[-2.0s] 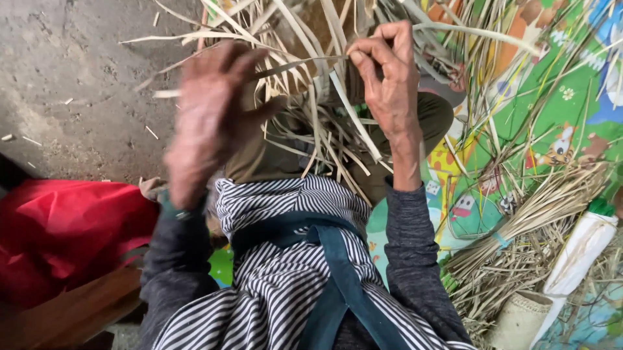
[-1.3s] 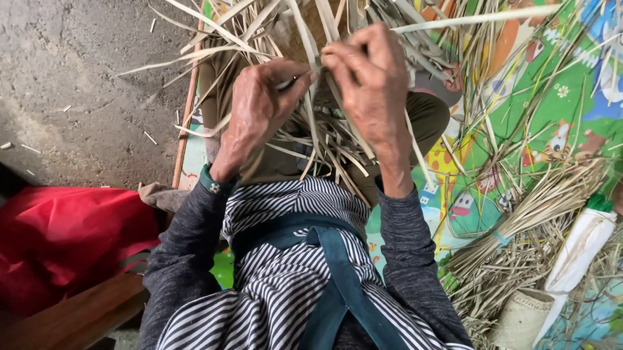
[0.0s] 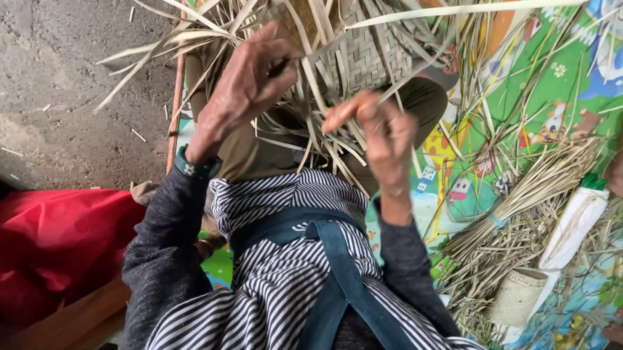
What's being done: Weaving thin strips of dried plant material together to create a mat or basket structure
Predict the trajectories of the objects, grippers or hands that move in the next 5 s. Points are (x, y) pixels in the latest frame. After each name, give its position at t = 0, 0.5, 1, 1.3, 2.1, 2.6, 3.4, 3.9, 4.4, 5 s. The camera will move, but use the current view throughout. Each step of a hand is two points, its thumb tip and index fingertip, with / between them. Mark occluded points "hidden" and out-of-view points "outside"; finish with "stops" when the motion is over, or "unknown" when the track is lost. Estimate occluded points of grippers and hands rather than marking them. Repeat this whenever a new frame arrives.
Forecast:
left hand: (293, 67)/(284, 44) (308, 67)/(301, 76) (312, 68)/(301, 78) (314, 68)/(302, 77) (313, 66)/(299, 89) (310, 82)/(304, 90) (313, 83)/(300, 94) (291, 72)/(295, 80) (327, 72)/(321, 74) (321, 80)/(318, 63)
right hand: (359, 110)/(345, 121) (355, 94)/(354, 82) (320, 105)/(329, 104) (329, 102)/(319, 98) (337, 83)/(340, 86) (319, 92)/(329, 90) (324, 67)/(329, 37) (324, 64)/(330, 53) (330, 63)/(333, 49) (319, 50)/(316, 44)

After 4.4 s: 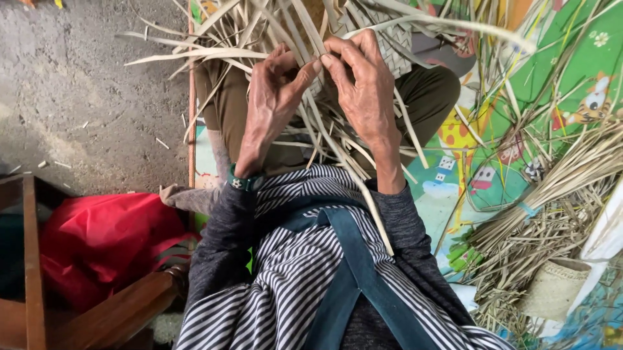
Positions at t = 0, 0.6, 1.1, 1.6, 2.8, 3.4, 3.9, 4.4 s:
partly woven straw basket with loose strips: (329, 47) (324, 45) (334, 48) (341, 49) (329, 50) (328, 47) (324, 48) (338, 47)
left hand: (321, 66)/(317, 69) (317, 75)/(314, 57) (316, 66)/(291, 93) (325, 59)/(318, 64) (339, 79)/(338, 84) (328, 67)/(323, 65) (326, 68)/(331, 62) (330, 69)/(319, 63)
right hand: (325, 57)/(326, 41) (312, 44)/(309, 39) (352, 84)/(346, 86) (375, 95)/(371, 82) (365, 36)/(365, 24) (342, 81)/(347, 73) (377, 75)/(370, 69) (372, 144)/(372, 119)

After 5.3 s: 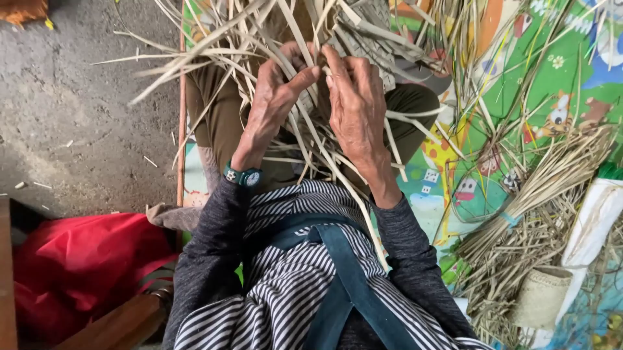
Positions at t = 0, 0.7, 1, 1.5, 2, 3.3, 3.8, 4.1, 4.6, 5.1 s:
partly woven straw basket with loose strips: (326, 60) (322, 42) (325, 62) (301, 75) (297, 79) (297, 81) (305, 80) (307, 79) (305, 82) (301, 80)
left hand: (320, 73)/(317, 63) (302, 76)/(287, 62) (319, 92)/(300, 85) (285, 87)/(266, 63) (281, 103)/(258, 95) (277, 115)/(282, 117) (283, 106)/(271, 118) (281, 101)/(275, 84) (289, 108)/(288, 112) (292, 107)/(287, 113)
right hand: (331, 81)/(325, 49) (292, 86)/(302, 85) (223, 220)/(226, 144) (314, 82)/(312, 57) (303, 93)/(302, 68) (306, 114)/(302, 107) (317, 129)/(314, 121) (308, 130)/(306, 117) (303, 127)/(298, 125) (368, 85)/(376, 66)

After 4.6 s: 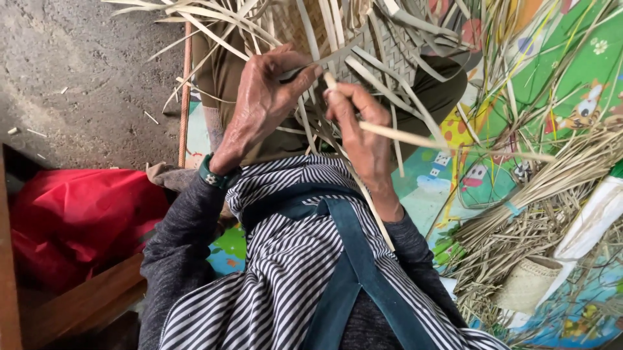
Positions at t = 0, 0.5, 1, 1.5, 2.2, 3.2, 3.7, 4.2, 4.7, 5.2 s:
left hand: (319, 72)/(316, 76) (319, 72)/(312, 78) (323, 71)/(310, 85) (323, 74)/(329, 71) (330, 63)/(298, 87) (341, 64)/(341, 66) (337, 70)/(330, 66) (344, 61)/(343, 60) (344, 61)/(343, 61) (345, 52)/(339, 50)
right hand: (333, 95)/(327, 92) (424, 53)/(441, 28) (337, 98)/(340, 98) (343, 61)/(342, 41) (367, 93)/(352, 94) (359, 72)/(348, 74) (382, 65)/(432, 36) (364, 74)/(371, 75) (353, 62)/(353, 34) (374, 71)/(371, 62)

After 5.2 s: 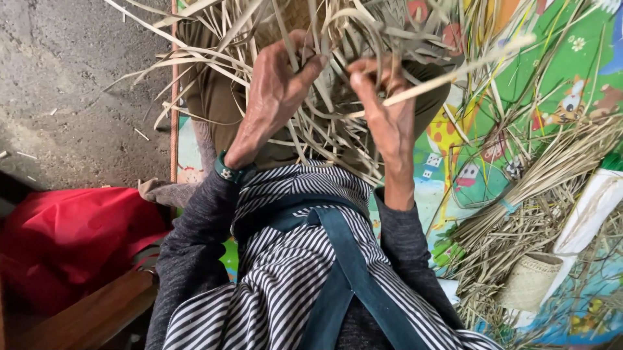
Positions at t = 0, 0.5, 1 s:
partly woven straw basket with loose strips: (327, 53) (330, 54) (341, 53)
left hand: (325, 62)/(320, 60) (334, 59)/(326, 58) (340, 56)/(320, 40)
right hand: (355, 79)/(352, 70) (365, 149)/(384, 71) (426, 243)/(385, 216)

